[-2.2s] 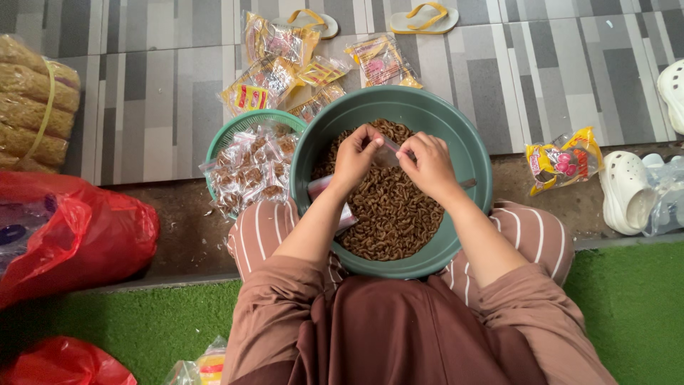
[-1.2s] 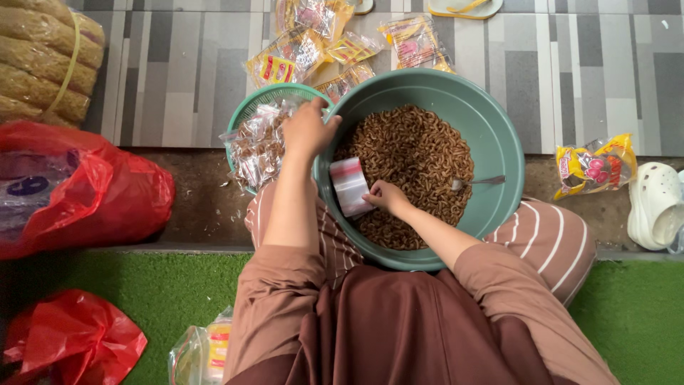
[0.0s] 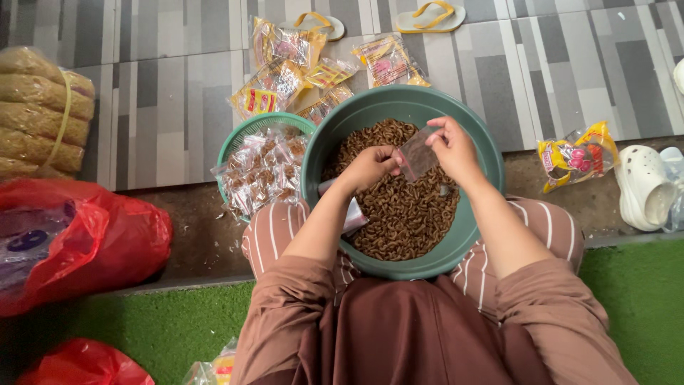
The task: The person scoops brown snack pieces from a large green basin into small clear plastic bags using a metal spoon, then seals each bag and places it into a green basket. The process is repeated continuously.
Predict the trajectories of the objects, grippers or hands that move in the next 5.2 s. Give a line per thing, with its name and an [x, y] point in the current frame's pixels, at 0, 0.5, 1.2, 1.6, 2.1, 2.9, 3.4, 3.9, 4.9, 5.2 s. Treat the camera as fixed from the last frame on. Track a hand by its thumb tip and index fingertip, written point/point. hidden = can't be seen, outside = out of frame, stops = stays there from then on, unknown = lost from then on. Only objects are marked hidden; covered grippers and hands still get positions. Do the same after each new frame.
metal spoon: [451, 189] [451, 189] [451, 189] [451, 189] [456, 181] [414, 173] [404, 188] [427, 163] [435, 161] [437, 161]
small clear zip bag: [418, 154] [393, 158] [383, 146] [411, 153] [374, 133] [381, 128] [379, 128] [379, 142] [403, 169] [404, 168]
left hand: [399, 160]/[399, 165] [396, 155]/[392, 158] [395, 151]/[392, 153] [409, 175]/[409, 142] [384, 140]/[368, 134] [392, 140]/[382, 120] [391, 138]/[380, 119] [386, 155]/[377, 132] [406, 187]/[399, 167] [406, 184]/[404, 163]
right hand: [433, 137]/[430, 122] [393, 168]/[393, 162] [406, 157]/[400, 153] [405, 161]/[400, 145] [431, 172]/[434, 153] [423, 173]/[415, 176] [409, 192]/[402, 192] [437, 166]/[431, 163] [447, 162]/[439, 161] [450, 161]/[445, 159]

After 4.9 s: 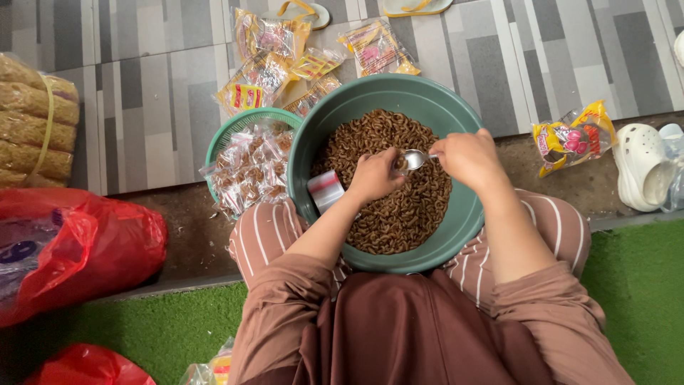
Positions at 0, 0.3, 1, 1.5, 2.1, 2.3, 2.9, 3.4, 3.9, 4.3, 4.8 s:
metal spoon: [426, 157] [429, 158] [445, 139] [447, 140] [430, 148] [430, 146] [427, 157] [439, 142] [439, 169] [441, 181] [451, 175]
small clear zip bag: [399, 164] [399, 163] [383, 145] [349, 141] [393, 154] [393, 153] [396, 160] [386, 147] [342, 142] [358, 148] [388, 142]
left hand: [401, 181]/[394, 161] [401, 179]/[399, 157] [393, 150]/[391, 119] [327, 124]/[356, 85] [397, 172]/[399, 139] [397, 172]/[399, 138] [397, 172]/[409, 143] [398, 161]/[394, 121] [313, 120]/[327, 75] [364, 139]/[354, 83] [403, 158]/[368, 109]
right hand: [443, 155]/[435, 155] [446, 155]/[441, 153] [468, 142]/[460, 134] [470, 141]/[459, 132] [448, 145]/[441, 141] [450, 144]/[443, 139] [448, 155]/[439, 149] [462, 146]/[453, 137] [456, 164]/[451, 165] [440, 165]/[435, 153] [402, 145]/[402, 142]

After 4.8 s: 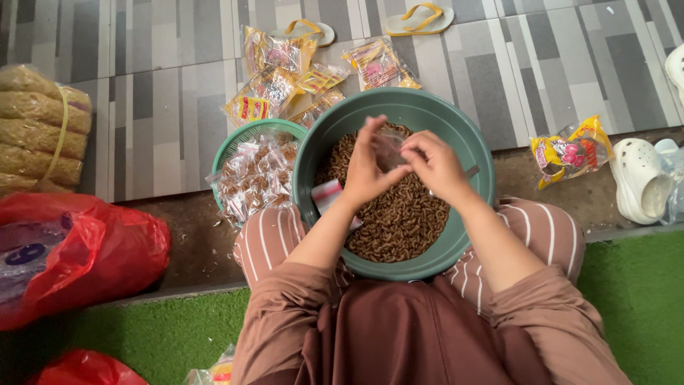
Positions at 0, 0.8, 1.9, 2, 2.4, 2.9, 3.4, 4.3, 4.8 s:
small clear zip bag: [389, 151] [400, 153] [387, 151] [380, 145] [267, 124] hidden hidden hidden hidden
small clear zip bag: hidden hidden hidden hidden hidden [344, 209] [386, 175] [383, 155] [389, 157]
left hand: [404, 166]/[371, 119] [390, 149]/[390, 148] [375, 138]/[376, 141] [365, 133]/[365, 134] [271, 117]/[267, 111] [302, 112]/[294, 107] [371, 176]/[369, 155] [395, 166]/[390, 167] [397, 166]/[390, 168]
right hand: [403, 154]/[403, 151] [416, 149]/[414, 133] [402, 156]/[410, 155] [398, 159]/[407, 159] [367, 202]/[371, 196] [352, 202]/[357, 205] [399, 164]/[391, 162] [391, 173]/[396, 163] [406, 153]/[408, 152]

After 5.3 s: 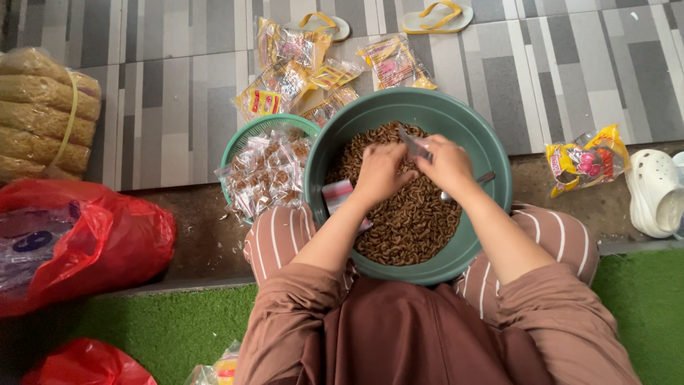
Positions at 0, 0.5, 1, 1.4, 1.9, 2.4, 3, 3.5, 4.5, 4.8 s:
metal spoon: [473, 183] [473, 183] [461, 185] [427, 185] [423, 186] [439, 161] [444, 159] [445, 159] [453, 185] [451, 184]
small clear zip bag: [413, 144] [390, 152] [393, 146] [398, 147] [394, 148] [384, 169] [407, 175] [404, 173] [372, 148] [376, 149]
left hand: [412, 175]/[409, 157] [394, 158]/[389, 146] [398, 156]/[391, 140] [402, 161]/[396, 136] [397, 163]/[392, 138] [385, 174]/[379, 164] [406, 191]/[404, 166] [406, 188]/[406, 164] [361, 132]/[377, 93] [380, 138]/[380, 97]
right hand: [420, 162]/[416, 147] [430, 152]/[430, 152] [458, 185]/[461, 183] [435, 191]/[435, 197] [428, 192]/[419, 193] [447, 166]/[436, 166] [453, 165]/[441, 165] [458, 164]/[446, 165] [460, 185]/[463, 188] [457, 184]/[457, 183]

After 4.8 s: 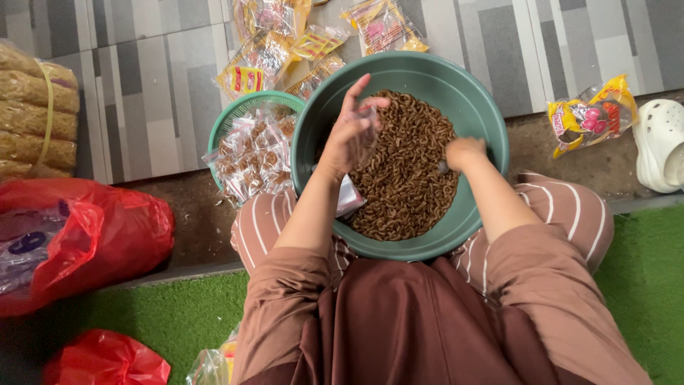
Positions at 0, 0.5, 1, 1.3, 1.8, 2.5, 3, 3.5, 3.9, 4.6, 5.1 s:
small clear zip bag: [366, 133] [387, 126] [396, 114] [395, 114] [393, 115] [403, 108] [409, 114] [398, 125] [398, 129] [395, 122] [394, 129]
left hand: [368, 121]/[367, 75] [397, 127]/[376, 93] [394, 131]/[392, 126] [385, 121]/[393, 124] [381, 119]/[392, 125] [389, 128]/[388, 128] [389, 124]/[395, 120] [387, 117]/[394, 119] [389, 119]/[393, 124] [385, 114]/[382, 115] [396, 127]/[394, 126]
right hand: [457, 160]/[457, 159] [393, 152]/[388, 130] [405, 136]/[399, 122] [405, 135]/[401, 124] [403, 131]/[401, 132] [415, 116]/[408, 111] [414, 111]/[407, 109] [411, 113]/[403, 112] [415, 114]/[410, 100] [407, 118]/[408, 100] [399, 127]/[405, 123]

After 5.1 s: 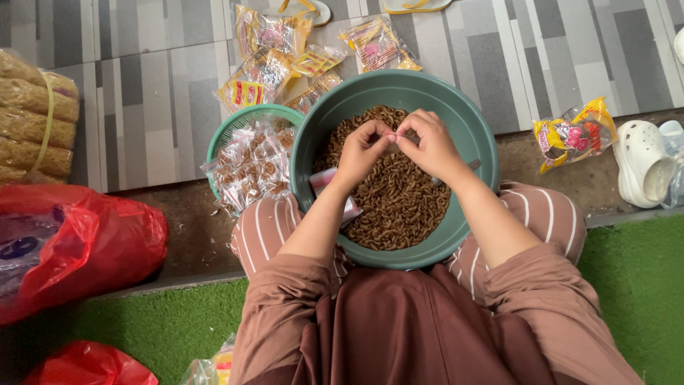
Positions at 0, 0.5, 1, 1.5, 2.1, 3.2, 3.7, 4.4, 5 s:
small clear zip bag: [391, 140] [386, 135] [282, 121] hidden hidden hidden hidden hidden hidden
small clear zip bag: hidden hidden hidden [341, 199] [361, 167] [388, 151] [374, 133] [398, 157] [387, 139]
left hand: [392, 139]/[391, 138] [375, 124]/[375, 126] [267, 105]/[267, 100] [269, 110]/[263, 103] [335, 146]/[326, 121] [394, 159]/[390, 155] [392, 148]/[390, 147] [398, 163]/[396, 144] [394, 147]/[392, 118]
right hand: [396, 138]/[402, 135] [406, 139]/[411, 138] [389, 167]/[392, 162] [350, 196]/[361, 192] [370, 160]/[363, 158] [398, 158]/[401, 159] [400, 154]/[393, 143] [396, 158]/[390, 162] [458, 177]/[460, 182]

